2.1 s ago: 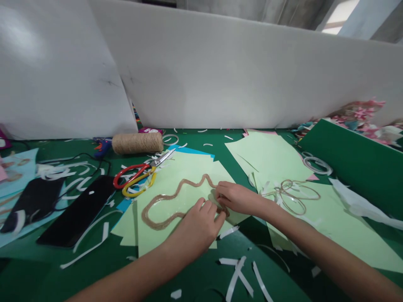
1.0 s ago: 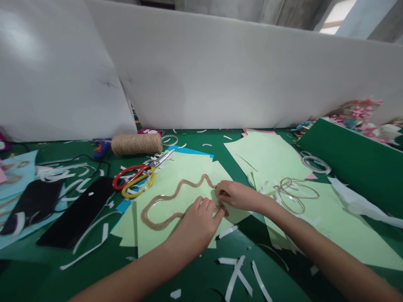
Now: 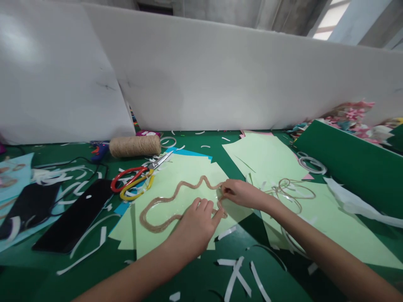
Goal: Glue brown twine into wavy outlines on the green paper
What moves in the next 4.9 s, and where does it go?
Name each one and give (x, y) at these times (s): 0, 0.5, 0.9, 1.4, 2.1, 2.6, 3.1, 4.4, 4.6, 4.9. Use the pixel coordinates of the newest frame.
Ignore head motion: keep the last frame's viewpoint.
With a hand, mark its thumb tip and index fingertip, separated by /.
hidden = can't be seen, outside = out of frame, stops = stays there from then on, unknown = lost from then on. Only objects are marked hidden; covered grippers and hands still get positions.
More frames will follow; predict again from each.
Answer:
brown twine strand: (221, 198) (222, 197) (223, 193) (224, 193) (226, 192) (226, 193) (226, 192) (231, 186) stops
left hand: (209, 225)/(222, 210) (214, 199)/(212, 204) (218, 197)/(217, 196) (219, 199)/(220, 196) (221, 200)/(223, 201) (221, 205)/(222, 197) (220, 188)/(220, 191) (223, 192)/(228, 194) stops
right hand: (225, 194)/(228, 197) (229, 193)/(228, 196) (226, 191)/(226, 194) (228, 191)/(226, 195) (233, 189)/(231, 194) (233, 191)/(233, 196) (233, 191)/(232, 196) (235, 184)/(231, 183) (236, 187)/(233, 189) (233, 186)/(230, 188)

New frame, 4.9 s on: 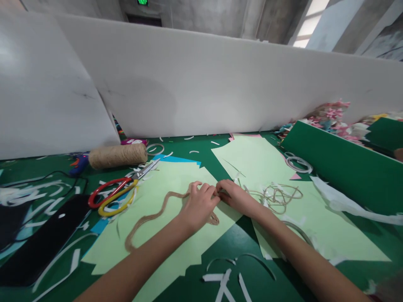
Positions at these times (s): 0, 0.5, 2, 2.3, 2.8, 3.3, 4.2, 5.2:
brown twine strand: (219, 194) (219, 194) (220, 189) (216, 182) (198, 170) (182, 181) (215, 192) (212, 190)
left hand: (210, 202)/(215, 202) (212, 201)/(217, 198) (219, 186)/(217, 189) (215, 174)/(214, 176) (180, 131)/(181, 134) (127, 112)/(120, 119) (212, 190)/(211, 192) (205, 188)/(206, 192)
right hand: (221, 193)/(218, 195) (222, 192)/(219, 197) (218, 199)/(219, 201) (220, 204)/(215, 194) (225, 206)/(217, 199) (224, 205)/(217, 198) (223, 195)/(220, 205) (223, 197)/(213, 193)

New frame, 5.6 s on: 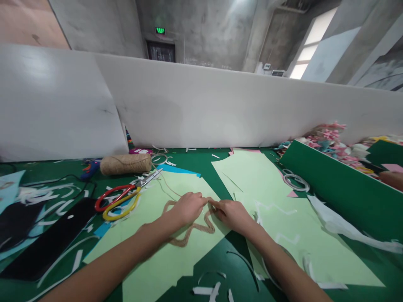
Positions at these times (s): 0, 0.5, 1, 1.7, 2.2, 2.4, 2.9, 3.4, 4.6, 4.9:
brown twine strand: (209, 200) (204, 202) (199, 203) (197, 203) (194, 199) (194, 199) (194, 200) (193, 198) stops
left hand: (202, 204)/(203, 207) (193, 206)/(202, 204) (188, 199)/(187, 202) (193, 195)/(189, 196) (194, 194)/(190, 195) (194, 194)/(190, 195) (194, 194)/(191, 194) (192, 197)/(190, 197) (186, 194)/(187, 197) (188, 194)/(189, 197)
right hand: (219, 209)/(209, 201) (219, 209)/(210, 203) (221, 210)/(209, 203) (219, 203)/(209, 203) (200, 214)/(193, 206) (202, 216)/(194, 207) (195, 223)/(194, 208) (193, 224)/(194, 211) (200, 197)/(191, 201) (200, 197)/(190, 200)

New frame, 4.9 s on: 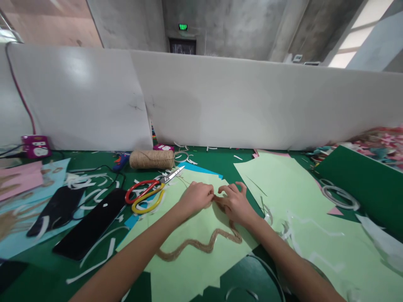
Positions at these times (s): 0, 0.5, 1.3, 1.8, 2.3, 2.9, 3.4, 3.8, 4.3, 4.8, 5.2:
brown twine strand: (215, 197) (214, 198) (212, 199) (212, 200) (211, 201) (207, 207) (204, 207) (204, 207) (202, 206) (201, 206) (198, 205)
left hand: (211, 194)/(211, 197) (210, 204)/(210, 206) (208, 212)/(211, 209) (204, 216)/(209, 210) (201, 220)/(207, 212) (191, 212)/(205, 209) (198, 206)/(193, 209) (197, 205)/(191, 210) (192, 203)/(191, 203) (199, 207)/(193, 202) (193, 206)/(193, 202)
right hand: (223, 199)/(213, 201) (226, 198)/(213, 199) (224, 198)/(213, 198) (222, 200)/(216, 202) (225, 205)/(216, 206) (226, 205)/(217, 206) (225, 205)/(214, 205) (226, 205)/(215, 205) (223, 202)/(215, 205) (222, 202)/(216, 205) (215, 215)/(201, 208)

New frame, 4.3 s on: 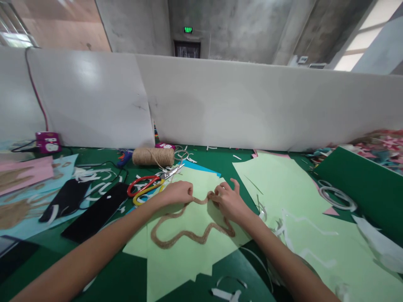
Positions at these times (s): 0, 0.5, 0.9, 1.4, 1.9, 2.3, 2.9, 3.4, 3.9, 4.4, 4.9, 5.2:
brown twine strand: (199, 201) (198, 202) (195, 200) (190, 199) (187, 201) (188, 203) (187, 209) (183, 214) (176, 218) (172, 218) (170, 219) (168, 217)
left hand: (190, 199)/(189, 198) (196, 203)/(190, 198) (191, 201)/(191, 198) (187, 199)/(188, 196) (180, 198)/(177, 202) (181, 225)/(178, 217) (178, 225)/(179, 226) (173, 227)/(177, 220) (161, 224)/(166, 223) (166, 221)/(165, 222) (165, 218)/(163, 220) (162, 222)/(160, 224)
right hand: (219, 199)/(212, 201) (218, 199)/(212, 201) (211, 210)/(198, 204) (200, 205)/(196, 207) (200, 205)/(196, 207) (202, 204)/(193, 206) (196, 209)/(195, 215) (198, 209)/(196, 214) (206, 203)/(192, 206) (180, 231)/(176, 225) (181, 225)/(176, 224) (178, 224)/(175, 227)

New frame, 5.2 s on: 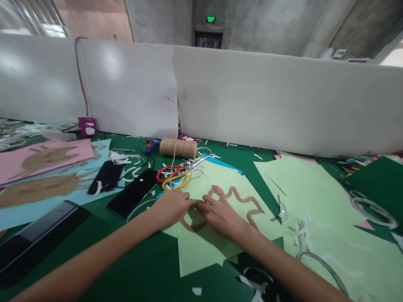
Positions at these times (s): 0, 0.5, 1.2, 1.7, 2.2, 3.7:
brown twine strand: (194, 203) (184, 204) (183, 204) (188, 205) (187, 209) (184, 217)
left hand: (188, 206)/(186, 208) (173, 196)/(169, 197) (175, 193)/(176, 190) (186, 206)/(181, 207) (180, 215)/(184, 215) (180, 231)/(186, 213)
right hand: (204, 210)/(200, 213) (201, 210)/(198, 213) (203, 211)/(197, 213) (204, 209)/(196, 211) (202, 210)/(193, 211) (198, 214)/(190, 209)

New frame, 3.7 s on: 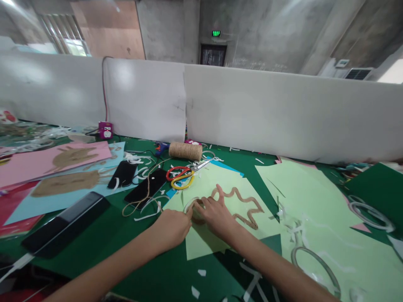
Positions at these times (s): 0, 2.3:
brown twine strand: (191, 211) (250, 215)
left hand: (188, 222)/(193, 208) (334, 180)/(325, 185)

